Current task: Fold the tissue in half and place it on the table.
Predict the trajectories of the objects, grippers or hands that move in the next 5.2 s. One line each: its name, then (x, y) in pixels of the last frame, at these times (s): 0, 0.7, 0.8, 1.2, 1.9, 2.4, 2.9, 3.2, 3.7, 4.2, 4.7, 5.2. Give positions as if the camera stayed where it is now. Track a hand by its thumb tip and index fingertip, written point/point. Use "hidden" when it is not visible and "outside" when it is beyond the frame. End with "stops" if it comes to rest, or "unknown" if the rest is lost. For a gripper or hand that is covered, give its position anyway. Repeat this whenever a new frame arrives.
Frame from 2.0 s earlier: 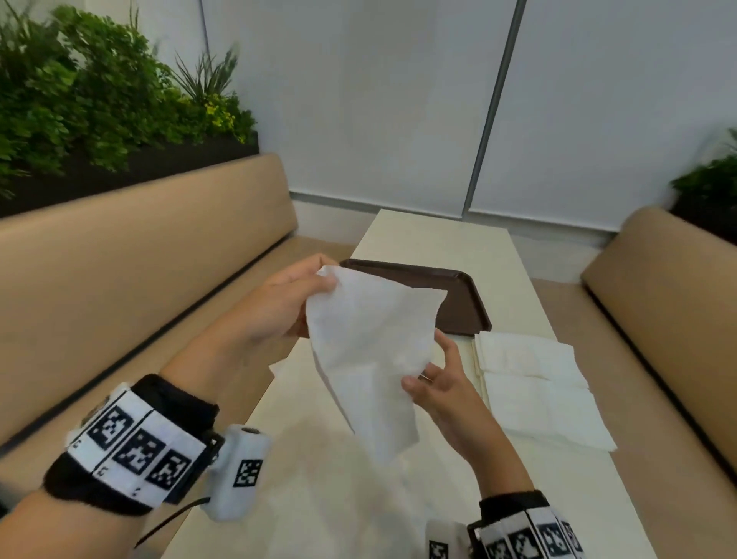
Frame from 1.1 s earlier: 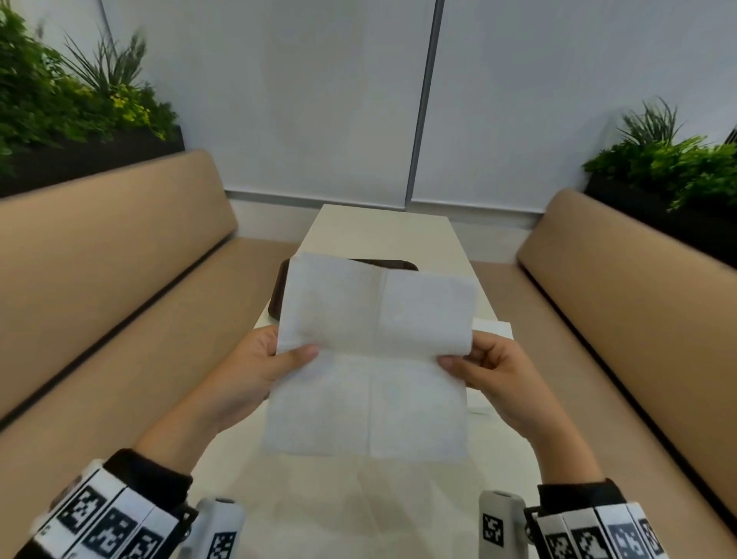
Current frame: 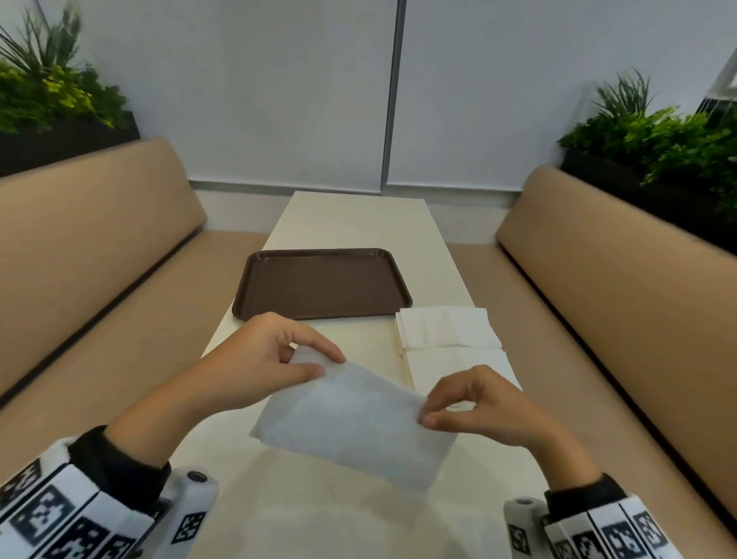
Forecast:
white paper tissue: (355, 420) (463, 374) (459, 381) (456, 375) (476, 374) stops
white paper tissue: hidden hidden hidden hidden (221, 522) (192, 548) (174, 541) (202, 386) (320, 379) (352, 390) (389, 421) (424, 401)
left hand: (328, 367)/(346, 363) (431, 375)/(426, 354) (427, 379)/(421, 356) (420, 379)/(419, 364) outside outside outside/(47, 528) (204, 432)/(213, 377) (284, 359)/(261, 292) (308, 358)/(311, 354) (372, 365)/(365, 371) (359, 361)/(384, 377)
right hand: (421, 420)/(419, 421) (500, 363)/(499, 346) (497, 370)/(492, 353) (492, 365)/(485, 351) (271, 536)/(251, 476) (267, 548)/(228, 530) (232, 452)/(213, 454) (246, 337)/(235, 319) (384, 387)/(415, 315) (422, 383)/(423, 354) (381, 382)/(383, 380) (499, 397)/(489, 401)

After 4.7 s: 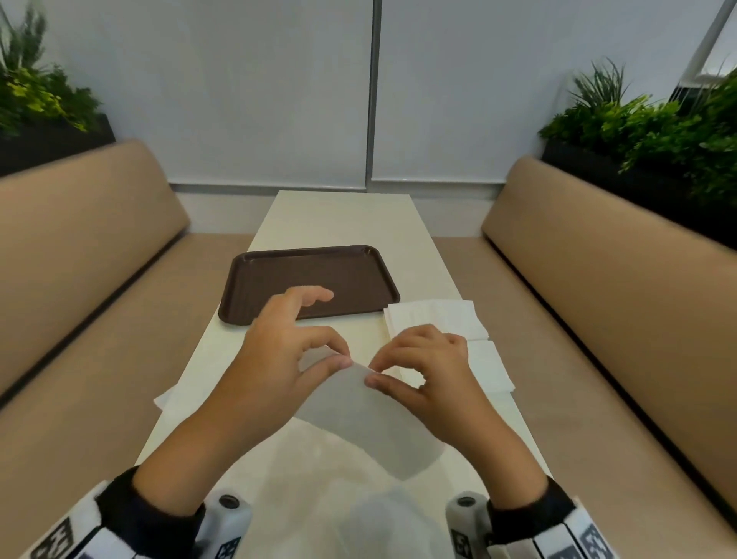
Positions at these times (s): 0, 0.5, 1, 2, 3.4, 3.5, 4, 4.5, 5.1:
white paper tissue: (368, 417) (408, 393) (458, 347) (431, 366) (431, 366) (431, 366) (431, 366) (431, 366) hidden
white paper tissue: hidden hidden hidden (343, 503) (342, 387) (336, 387) (339, 432) (306, 448) (448, 347)
left hand: (354, 363)/(347, 368) (343, 359)/(368, 373) (426, 361)/(422, 343) (175, 493)/(184, 476) (278, 402)/(296, 368) (265, 405)/(290, 365) (254, 384)/(272, 390) (325, 388)/(358, 395) (411, 358)/(408, 331)
right hand: (364, 378)/(367, 376) (484, 386)/(473, 392) (486, 353)/(485, 340) (356, 506)/(382, 448) (407, 397)/(398, 371) (412, 386)/(397, 373) (432, 393)/(414, 404) (358, 421)/(348, 432) (488, 340)/(486, 327)

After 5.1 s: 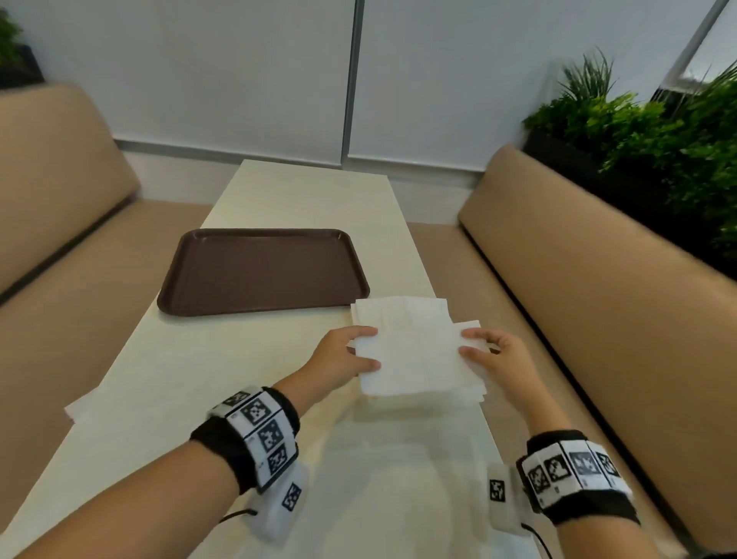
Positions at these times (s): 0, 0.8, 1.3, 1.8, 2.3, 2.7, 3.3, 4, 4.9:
white paper tissue: (419, 361) (409, 387) (409, 387) (409, 387) (409, 387) (409, 387) (409, 387) (409, 387) hidden
white paper tissue: hidden (157, 406) (153, 433) (93, 386) (48, 369) (184, 419) (178, 471) (174, 532) (363, 402)
left hand: (377, 368)/(376, 335) (318, 392)/(327, 387) outside outside (114, 388)/(114, 307) (130, 408)/(198, 367) (108, 457)/(165, 376) (80, 440)/(135, 428) (301, 388)/(319, 354)
right hand: (462, 350)/(461, 336) (397, 353)/(404, 330) (213, 401)/(255, 369) (182, 333)/(179, 334) (184, 262)/(184, 269) (293, 401)/(300, 355) (341, 417)/(331, 391) (412, 470)/(371, 489) (423, 409)/(425, 393)

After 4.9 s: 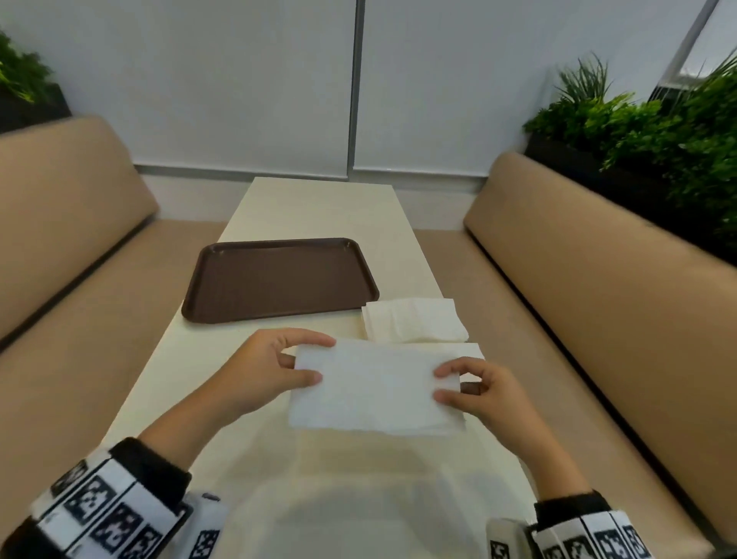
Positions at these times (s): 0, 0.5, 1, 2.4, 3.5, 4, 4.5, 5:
white paper tissue: (378, 387) (430, 364) stops
white paper tissue: hidden hidden hidden (98, 548) (261, 374) (238, 447) (224, 463) (376, 391)
left hand: (320, 378)/(336, 346) (393, 370)/(392, 349) (349, 370)/(354, 361) outside (173, 358)/(201, 344) (112, 354)/(152, 378) (247, 361)/(273, 364) (325, 365)/(341, 346)
right hand: (433, 397)/(435, 382) (472, 362)/(467, 345) (437, 346)/(438, 322) (162, 449)/(168, 455) (397, 347)/(386, 345) (401, 372)/(385, 401) (301, 397)/(280, 416) (453, 382)/(440, 382)

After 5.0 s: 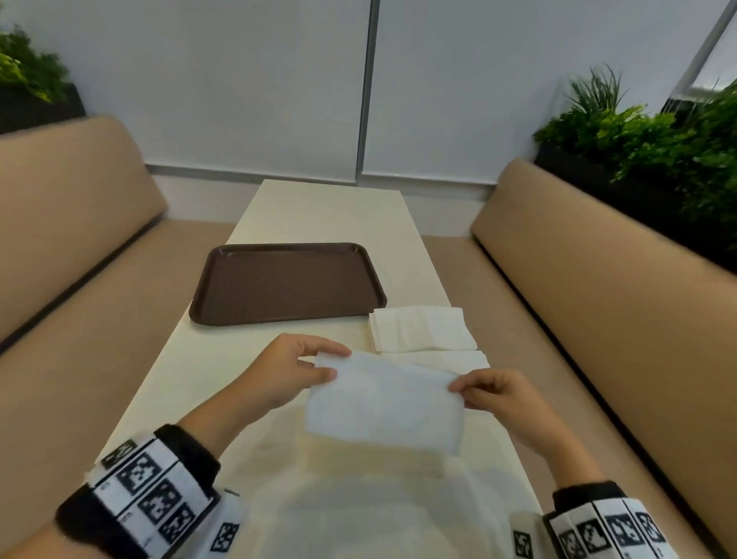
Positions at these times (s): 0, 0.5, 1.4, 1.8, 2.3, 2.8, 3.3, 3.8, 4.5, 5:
white paper tissue: (386, 402) (437, 378) (444, 376) (444, 376) (444, 376) (444, 376) (444, 376) (444, 376) (444, 376) hidden
white paper tissue: hidden hidden (222, 448) (220, 424) (278, 413) (318, 416) (313, 424) (284, 452) (299, 422) (439, 366)
left hand: (334, 373)/(350, 355) (393, 386)/(395, 363) outside/(68, 545) outside/(15, 477) (215, 434)/(255, 350) (243, 453)/(268, 380) (217, 384)/(209, 394) (147, 425)/(192, 379) (262, 361)/(292, 364) (396, 362)/(401, 348)
right hand: (463, 395)/(450, 394) (464, 375)/(471, 355) (255, 432)/(279, 387) (235, 415)/(232, 398) (330, 377)/(354, 258) (402, 390)/(436, 293) (420, 383)/(419, 400) (440, 439)/(404, 454) (381, 451)/(377, 439) (483, 359)/(480, 350)

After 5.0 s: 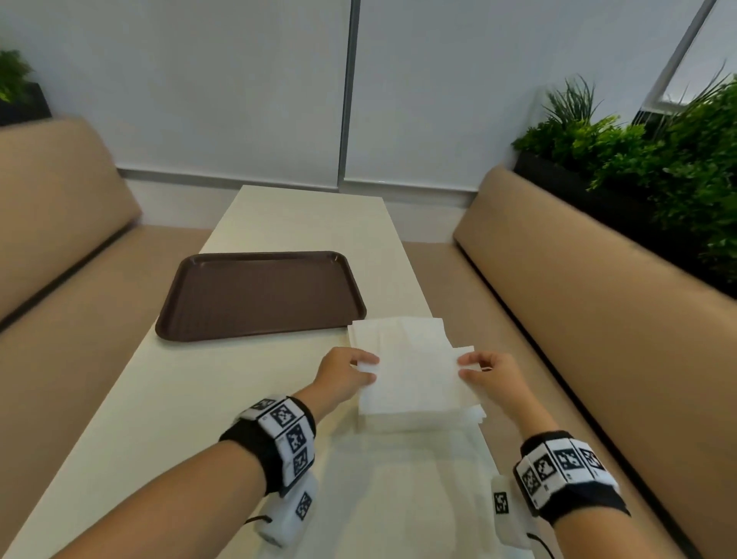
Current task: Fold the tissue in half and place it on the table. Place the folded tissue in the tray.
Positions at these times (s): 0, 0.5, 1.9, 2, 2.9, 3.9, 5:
stack of folded white tissues: (419, 406) (419, 406) (388, 397) (387, 398) (310, 368) (265, 296) (257, 305)
left hand: (373, 378)/(378, 363) (379, 391)/(376, 378) (357, 422)/(346, 377) (356, 421)/(346, 380) (268, 368)/(274, 367) (227, 303)/(221, 294) (249, 301)/(245, 281)
right hand: (463, 373)/(459, 363) (445, 385)/(464, 377) (420, 423)/(422, 380) (423, 422)/(422, 381) (348, 358)/(347, 351) (306, 302)/(300, 288) (268, 299)/(267, 282)

